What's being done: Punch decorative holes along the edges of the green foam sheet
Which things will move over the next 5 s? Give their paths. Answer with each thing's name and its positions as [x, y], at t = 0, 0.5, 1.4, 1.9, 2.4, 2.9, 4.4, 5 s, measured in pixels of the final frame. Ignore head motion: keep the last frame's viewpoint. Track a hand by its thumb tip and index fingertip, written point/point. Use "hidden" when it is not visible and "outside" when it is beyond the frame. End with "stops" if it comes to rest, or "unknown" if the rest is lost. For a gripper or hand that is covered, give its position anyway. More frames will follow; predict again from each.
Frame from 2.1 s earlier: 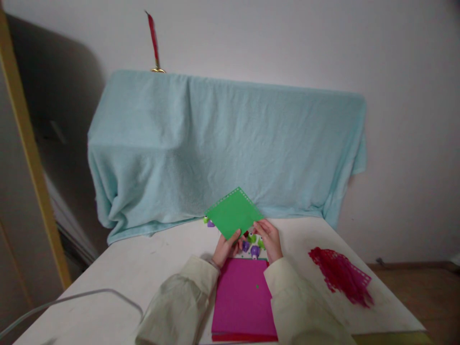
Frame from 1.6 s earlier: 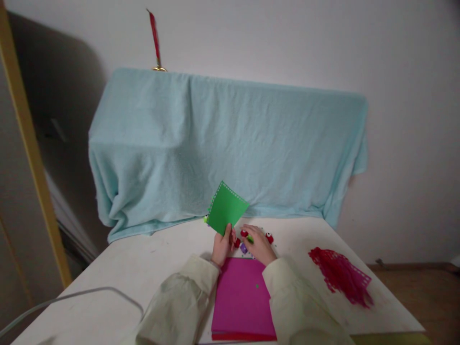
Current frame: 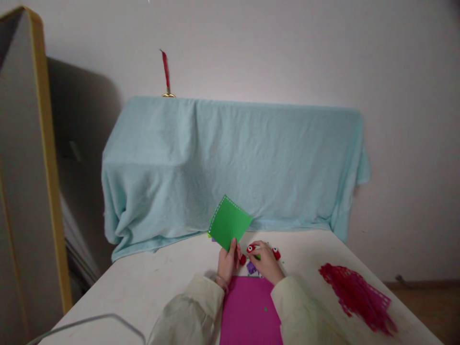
red craft hole punch: [251, 248] [251, 246] [265, 233] [266, 233] [265, 233] [263, 236] stops
right hand: [250, 253]/[247, 257] [250, 252]/[248, 257] [269, 235]/[270, 234] [268, 234]/[265, 230] [267, 235]/[266, 228] [261, 241]/[266, 231] [262, 237]/[262, 233] [266, 233]/[261, 237]

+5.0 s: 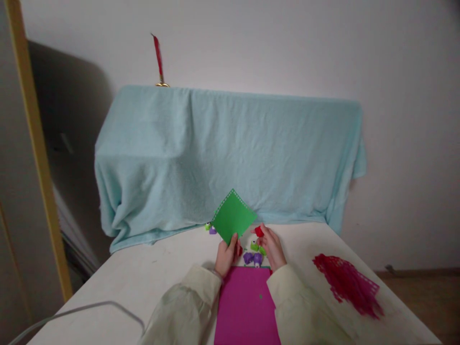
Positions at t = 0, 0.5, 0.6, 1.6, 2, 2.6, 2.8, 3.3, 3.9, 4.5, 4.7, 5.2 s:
green foam sheet: [233, 217] [237, 217] [238, 217] [237, 216] [238, 217] [238, 217] [238, 217] [241, 217] [246, 220] [247, 221] stops
left hand: [237, 235]/[239, 254] [237, 235]/[240, 253] [237, 235]/[240, 252] [236, 234]/[240, 250] [236, 235]/[240, 246] [235, 235]/[240, 247] [236, 235]/[240, 244] [237, 236]/[241, 245] [239, 238]/[240, 253] [240, 238]/[239, 250] [239, 239]/[239, 250] [241, 240]/[241, 253]
right hand: [262, 225]/[257, 229] [255, 230]/[254, 227] [254, 231]/[253, 229] [252, 235]/[251, 229] [251, 236]/[251, 229] [251, 236]/[251, 229] [251, 237]/[251, 229] [252, 235]/[251, 230] [259, 229]/[259, 232] stops

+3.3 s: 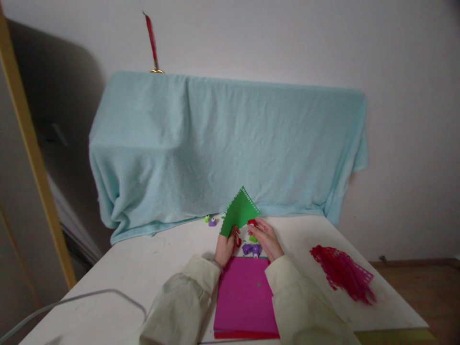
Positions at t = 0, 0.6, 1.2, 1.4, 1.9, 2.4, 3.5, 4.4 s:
green foam sheet: [240, 210] [245, 213] [246, 213] [247, 214] [249, 216] [245, 213] stops
red craft hole punch: [252, 223] [260, 221] [261, 221] [260, 221] [262, 222] [258, 222] [262, 222] [263, 221]
left hand: [236, 228]/[240, 236] [238, 230]/[239, 244] [239, 230]/[239, 242] [238, 231]/[238, 241] [240, 232]/[240, 244] stops
right hand: [251, 227]/[250, 223] [258, 221]/[258, 224] [257, 221]/[257, 219] [257, 222]/[257, 220] [259, 221]/[258, 221] [255, 223]/[255, 219] [260, 220]/[259, 217] [262, 219]/[262, 216]

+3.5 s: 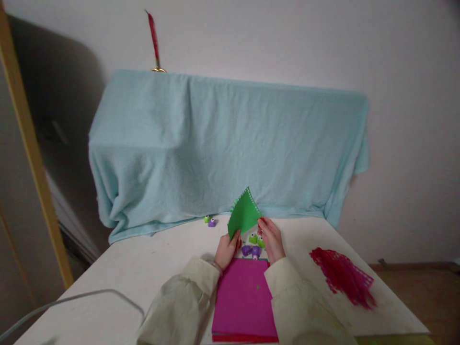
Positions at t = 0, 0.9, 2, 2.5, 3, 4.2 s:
green foam sheet: [244, 214] [245, 214] [235, 215] [235, 227] [228, 228] hidden
red craft hole punch: [262, 223] [263, 222] [254, 226] [247, 233] [245, 237] [250, 230]
left hand: [239, 232]/[239, 248] [239, 231]/[239, 247] [241, 231]/[243, 238] [236, 226]/[239, 241] [233, 230]/[236, 244] unknown
right hand: [260, 222]/[259, 219] [262, 221]/[262, 218] [253, 226]/[251, 223] [246, 234]/[244, 232] [245, 237]/[242, 235] [251, 228]/[247, 226]

